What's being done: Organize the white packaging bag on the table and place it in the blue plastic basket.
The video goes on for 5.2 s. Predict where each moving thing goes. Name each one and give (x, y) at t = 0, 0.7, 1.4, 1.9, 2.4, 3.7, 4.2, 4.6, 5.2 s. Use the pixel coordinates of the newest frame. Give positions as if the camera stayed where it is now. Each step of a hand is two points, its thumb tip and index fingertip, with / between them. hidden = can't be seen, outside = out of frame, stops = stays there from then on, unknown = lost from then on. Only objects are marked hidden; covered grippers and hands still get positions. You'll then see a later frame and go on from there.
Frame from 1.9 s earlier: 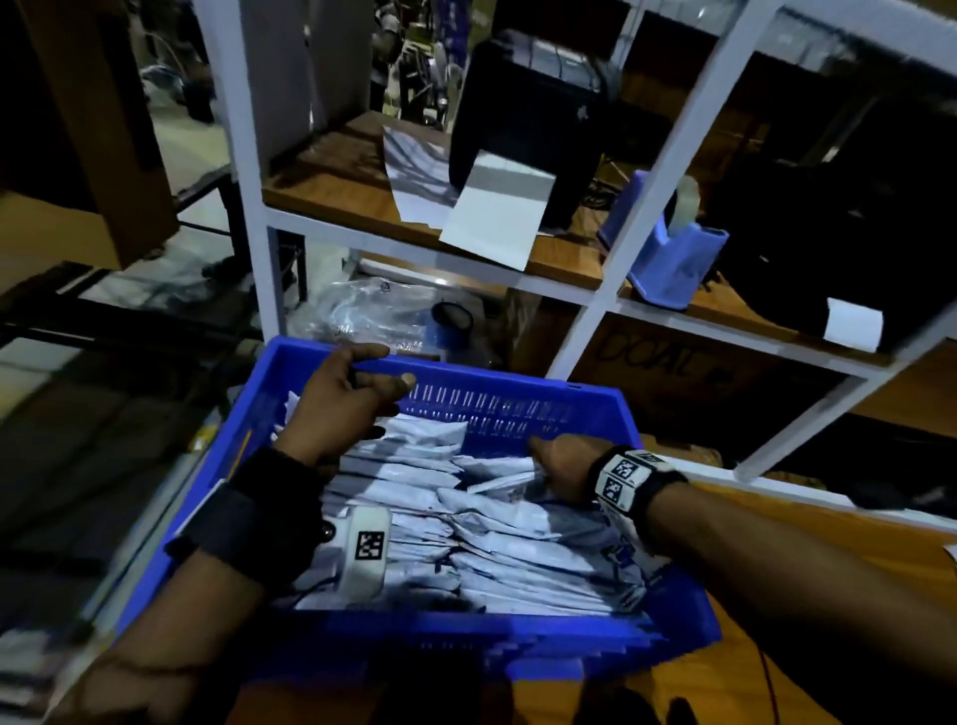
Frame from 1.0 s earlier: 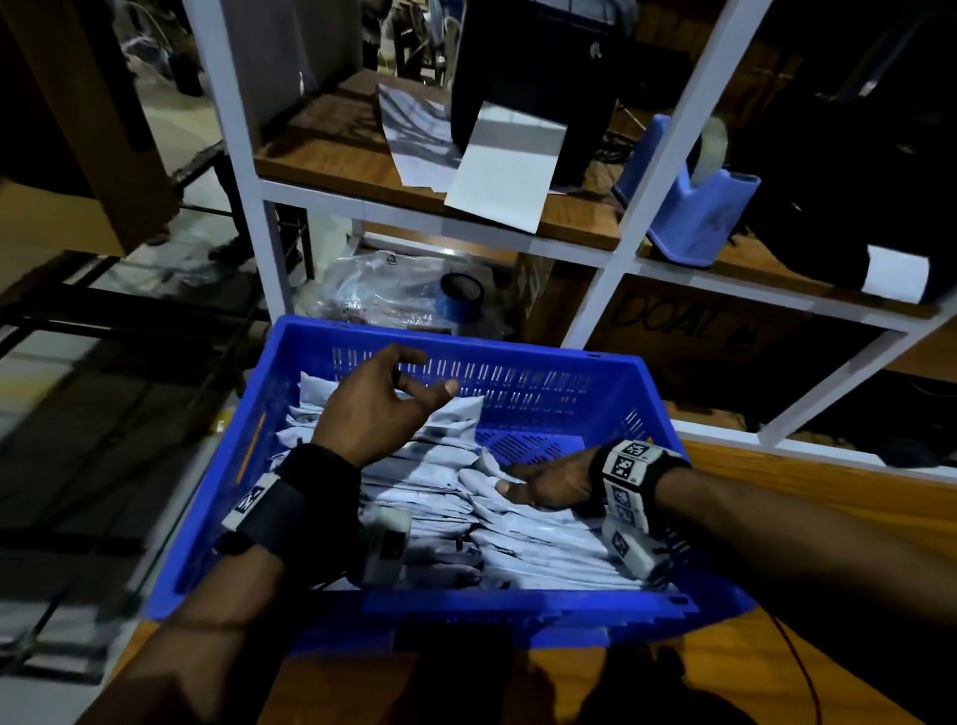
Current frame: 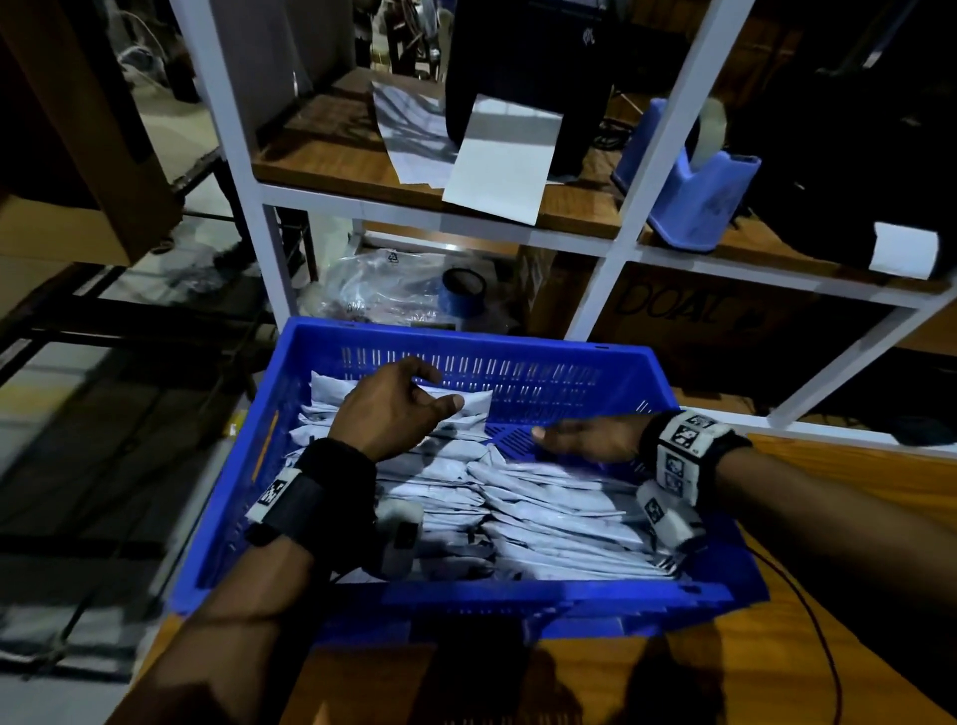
left hand: (461, 394)/(439, 384) outside outside outside outside outside outside outside outside
right hand: (529, 434)/(532, 424) outside outside outside outside outside outside outside outside/(901, 709)

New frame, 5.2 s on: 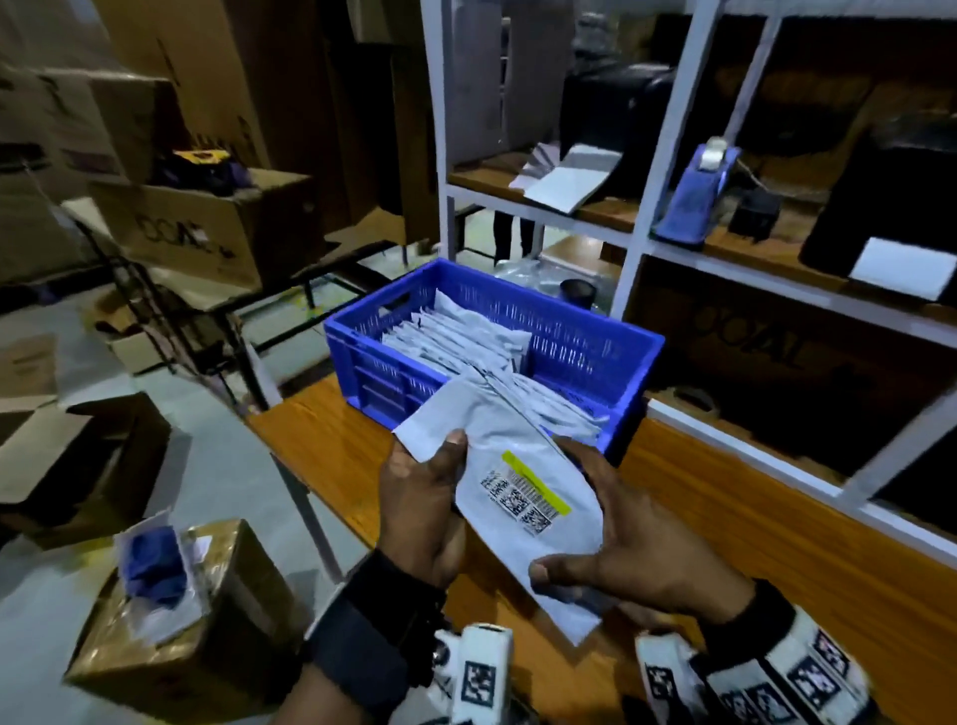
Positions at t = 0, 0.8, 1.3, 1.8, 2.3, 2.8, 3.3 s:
white packaging bags with yellow-striped label: (511, 496) (534, 312) (543, 325) (551, 393) (540, 384) (532, 396) (532, 397)
left hand: (458, 433)/(447, 405) (488, 261)/(487, 235) (437, 223)/(436, 219) (445, 239)/(447, 242) (450, 244)/(444, 236) (454, 258)/(445, 245) (456, 261)/(447, 246)
right hand: (533, 570)/(550, 436) (529, 306)/(551, 262) (559, 324)/(559, 314) (545, 392)/(555, 384) (491, 383)/(516, 374) (492, 363)/(523, 368) (499, 357)/(533, 370)

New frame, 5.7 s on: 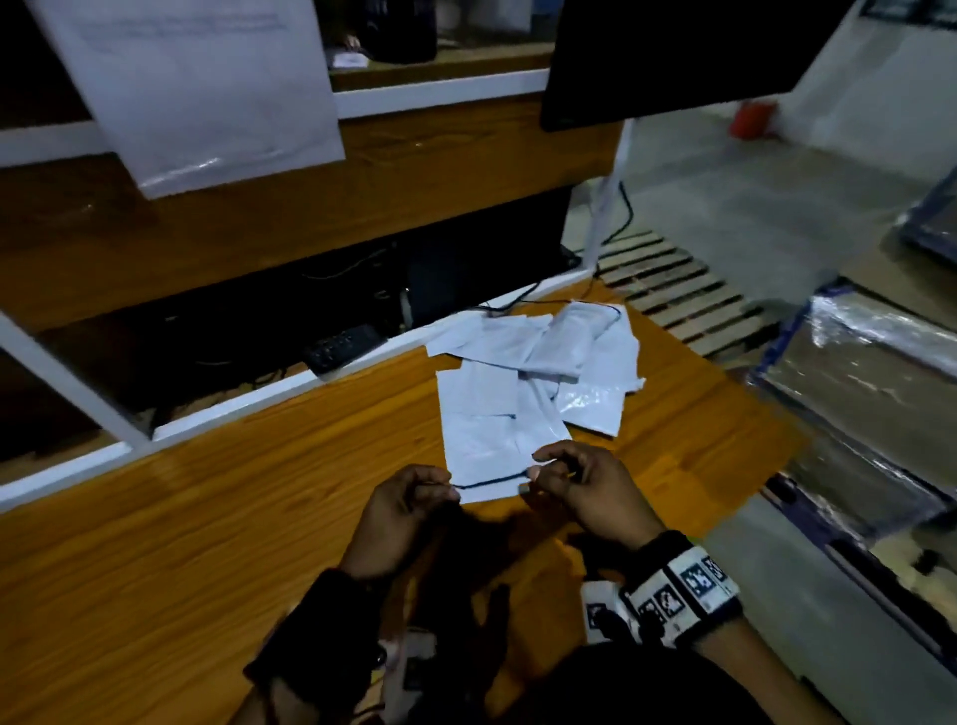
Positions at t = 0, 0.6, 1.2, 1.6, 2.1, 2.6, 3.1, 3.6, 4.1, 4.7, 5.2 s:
white packaging bags with barcode label: (568, 341) (594, 320) (599, 374) (527, 425) (511, 470) outside hidden hidden hidden outside outside
left hand: (446, 496)/(444, 483) (526, 413)/(516, 404) (583, 380)/(579, 376) (498, 399)/(487, 395) (455, 446)/(458, 430) outside unknown
right hand: (531, 472)/(535, 463) (575, 363)/(559, 343) (610, 313)/(594, 307) (607, 382)/(629, 373) (543, 438)/(522, 388) outside unknown

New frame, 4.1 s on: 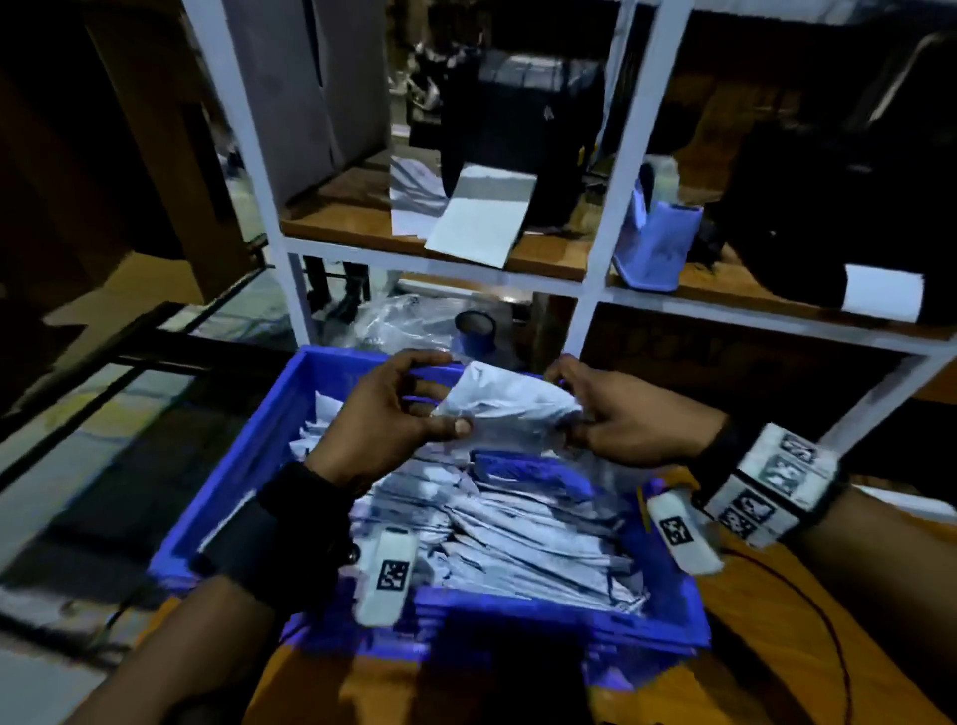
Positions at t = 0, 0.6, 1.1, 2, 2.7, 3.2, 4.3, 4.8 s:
white packaging bags with barcode label: (508, 407) (522, 437) (538, 465) (539, 497) (540, 484) (540, 484) hidden hidden
left hand: (471, 431)/(452, 366) (504, 460)/(518, 412) (498, 474)/(508, 452) (526, 501)/(506, 487) (535, 416)/(536, 407) outside/(905, 688) outside outside
right hand: (549, 434)/(547, 396) (520, 453)/(527, 409) (565, 486)/(561, 451) (573, 494)/(554, 482) (618, 446)/(605, 411) outside outside outside

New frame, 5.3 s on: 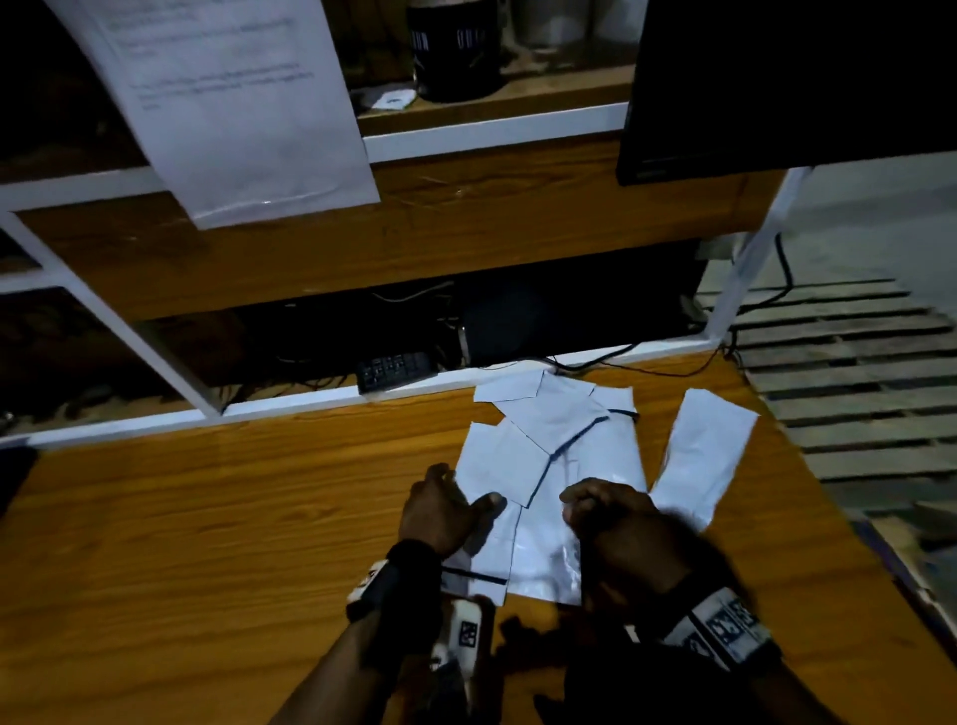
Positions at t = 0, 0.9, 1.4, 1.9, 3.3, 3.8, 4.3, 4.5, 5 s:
white packaging bags with yellow-striped label: (550, 414) (579, 387) (523, 456) (457, 503) outside outside outside outside outside
left hand: (508, 494)/(446, 469) (493, 517)/(465, 525) (425, 514)/(419, 491) (416, 527)/(434, 512) outside outside outside outside outside
right hand: (565, 552)/(562, 523) (608, 385)/(610, 400) (550, 494)/(544, 472) (479, 528)/(482, 521) outside outside outside outside outside

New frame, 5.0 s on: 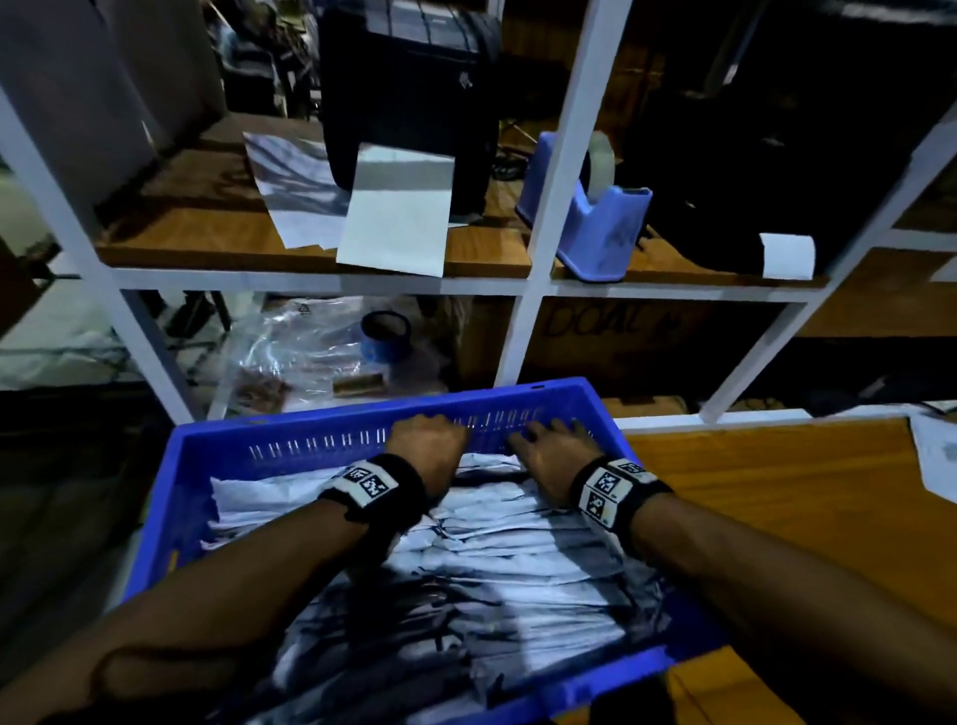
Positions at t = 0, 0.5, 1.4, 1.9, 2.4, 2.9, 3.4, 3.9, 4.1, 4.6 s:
white packaging bags with yellow-striped label: (490, 468) (502, 502) (513, 526) (521, 540) (579, 534) (579, 534) hidden hidden hidden hidden
white packaging bags with barcode label: (955, 462) (955, 462) (955, 462) (955, 462) (955, 462) (955, 462) (955, 462) (955, 462) (954, 471) (948, 523)
left hand: (448, 458)/(454, 446) (463, 511)/(451, 505) (498, 574)/(471, 544) (524, 581)/(480, 551) (659, 547)/(599, 508) outside outside outside outside outside
right hand: (529, 479)/(520, 440) (549, 497)/(544, 490) (556, 578)/(512, 505) (556, 595)/(526, 516) (720, 560)/(687, 488) outside outside outside outside outside

